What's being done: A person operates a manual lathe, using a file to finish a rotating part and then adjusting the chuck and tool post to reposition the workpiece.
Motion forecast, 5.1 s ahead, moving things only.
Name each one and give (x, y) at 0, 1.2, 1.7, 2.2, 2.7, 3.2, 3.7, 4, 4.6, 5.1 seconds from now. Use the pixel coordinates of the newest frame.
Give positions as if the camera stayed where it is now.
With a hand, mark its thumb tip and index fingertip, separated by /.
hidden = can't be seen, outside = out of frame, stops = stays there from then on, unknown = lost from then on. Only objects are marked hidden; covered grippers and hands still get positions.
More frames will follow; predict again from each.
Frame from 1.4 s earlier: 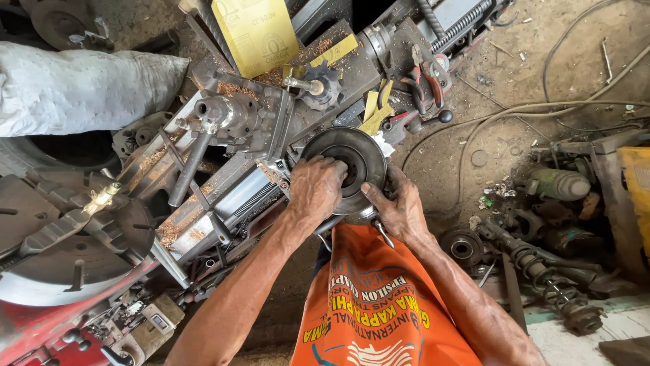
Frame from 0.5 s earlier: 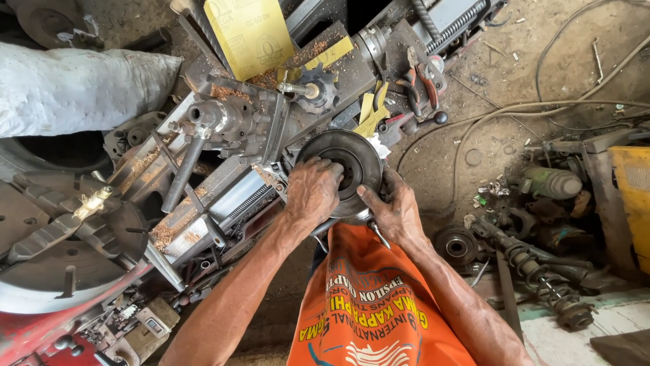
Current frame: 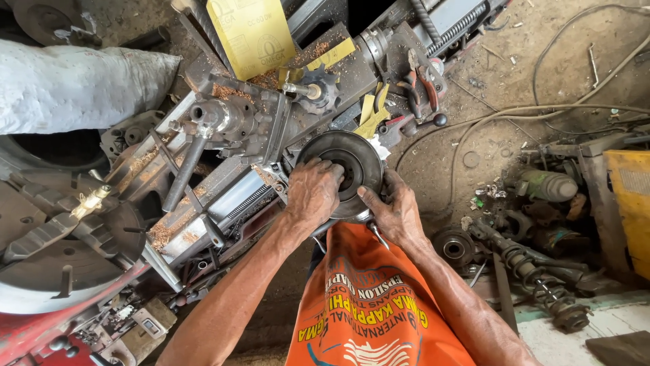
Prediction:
small brass bushing: hidden hidden hidden (313, 206) (168, 227) (122, 198) (116, 191) (114, 192) (95, 190) (99, 190)
left hand: (343, 179)/(335, 185) (340, 180)/(334, 184) (339, 179)/(335, 182) (308, 209)/(309, 203) (104, 233)/(103, 227) (104, 191)/(105, 185) (87, 191)/(99, 175) (93, 199)/(101, 189) (118, 196)/(121, 192) (137, 172)/(141, 181)
right hand: (354, 188)/(369, 187) (357, 189)/(371, 189) (354, 189)/(367, 185) (331, 225)/(348, 195) (163, 235)/(172, 216) (125, 205)/(122, 193) (116, 195)/(115, 186) (114, 196)/(115, 186) (94, 196)/(93, 182) (100, 196)/(98, 184)

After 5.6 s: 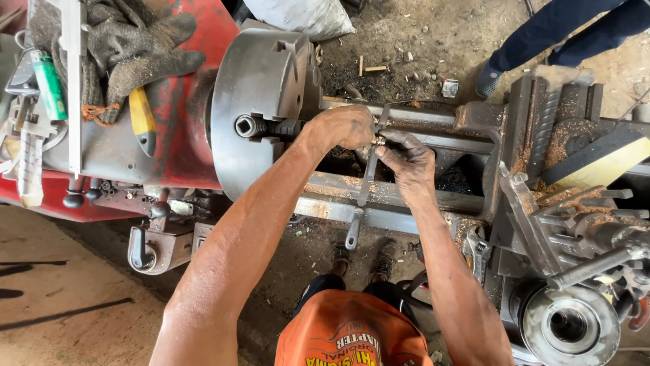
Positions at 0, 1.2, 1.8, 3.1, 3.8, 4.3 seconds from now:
small brass bushing: (379, 140) (377, 138) (378, 135) hidden (366, 132) (364, 132)
large steel lathe chuck: (264, 112) (264, 112) (264, 112) (264, 112) (278, 122) (277, 122)
left hand: (358, 135)/(356, 141) (359, 128)/(358, 138) (363, 126)/(362, 137) (386, 129)/(381, 138) (305, 53)/(217, 17) (290, 65)/(215, 34)
right hand: (375, 147)/(380, 132) (373, 148)/(379, 140) (378, 146)/(384, 136) (368, 132)/(376, 152) (368, 139)/(375, 151) (368, 130)/(382, 148)

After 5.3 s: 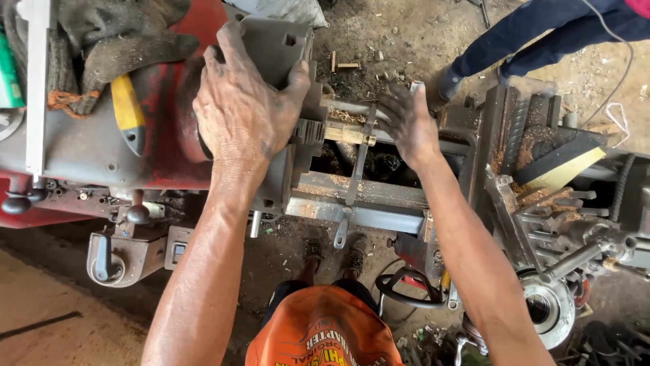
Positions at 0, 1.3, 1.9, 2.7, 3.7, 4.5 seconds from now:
large steel lathe chuck: (274, 114) (266, 122) (265, 130) (268, 117) stops
flat metal file with grey handle: (356, 175) (356, 175) (356, 175) (356, 175) (356, 175) (363, 163)
left hand: (302, 65)/(239, 37) (232, 228)/(220, 205) (305, 60)/(235, 44) (287, 234)/(258, 212) (191, 278)/(180, 261) (358, 187)/(350, 181)
right hand: (424, 86)/(392, 84) (394, 133)/(376, 156) (382, 145)/(355, 168) (407, 157)/(380, 177) (377, 179)/(387, 183) (363, 159)/(370, 160)

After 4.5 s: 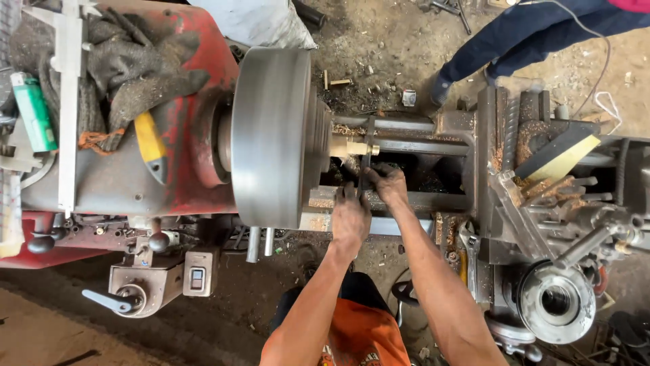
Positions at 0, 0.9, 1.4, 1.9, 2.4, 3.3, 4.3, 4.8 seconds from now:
flat metal file with grey handle: (365, 173) (365, 204) (374, 195) (374, 184) (376, 179) (374, 181) (376, 183) (374, 190)
left hand: (363, 197)/(355, 191) (366, 196)/(371, 204) (374, 176)/(382, 186) (372, 161)/(376, 170) (375, 155)/(380, 166) (370, 158)/(376, 169) (368, 156)/(376, 169) (369, 166)/(377, 178)
right hand: (364, 169)/(372, 170) (367, 168)/(374, 169) (374, 160)/(373, 162) (379, 155)/(378, 167) (382, 154)/(381, 165) (378, 152)/(379, 168) (381, 158)/(378, 166) (380, 162)/(380, 170)

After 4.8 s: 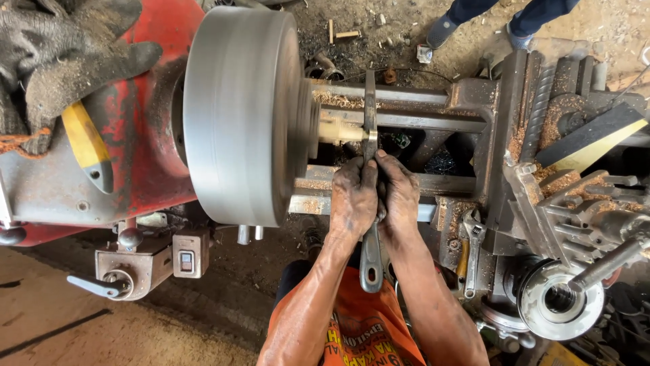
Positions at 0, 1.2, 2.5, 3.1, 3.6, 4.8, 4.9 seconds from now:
flat metal file with grey handle: (371, 181) (371, 197) (372, 191) (373, 198) (372, 183) (372, 184) (372, 188)
left hand: (368, 150)/(377, 163) (371, 172)/(381, 187) (371, 182)/(374, 185) (376, 193)/(379, 188) (357, 170)/(364, 179) (371, 160)/(380, 173) (371, 163)/(380, 178)
right hand: (377, 153)/(377, 161) (379, 166)/(375, 175) (374, 156)/(370, 166) (377, 167)/(374, 177) (376, 151)/(371, 159) (374, 153)/(372, 159) (373, 157)/(370, 162)

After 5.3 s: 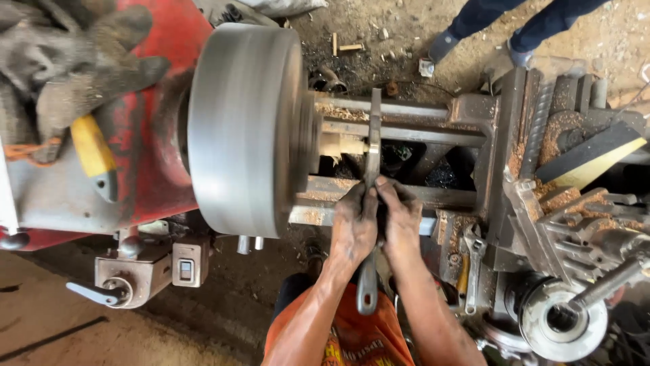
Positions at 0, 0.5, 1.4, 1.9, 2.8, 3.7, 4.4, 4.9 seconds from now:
large steel lathe chuck: (247, 131) (247, 131) (247, 131) (247, 131) (247, 131) (254, 146) (260, 135) (260, 130)
flat metal file with grey handle: (371, 200) (376, 163) stops
blue-grey switch lever: (91, 294) (91, 294) (110, 288) (107, 295) (107, 294) (107, 294) (107, 294) hidden
yellow sandpaper strip: hidden hidden (345, 190) (325, 210) hidden hidden hidden hidden
left hand: (375, 187)/(372, 191) (288, 292)/(292, 284) (120, 289)/(106, 284) (103, 318)/(99, 315) (165, 306)/(161, 302) (231, 294)/(213, 272) (235, 50)/(244, 22) (257, 26)/(257, 2)
right hand: (374, 179)/(379, 183) (394, 166)/(407, 171) (364, 220)/(363, 209) (344, 243)/(338, 229) (369, 210)/(356, 191) (350, 218)/(362, 199) (302, 220)/(280, 208) (277, 227)/(274, 204)

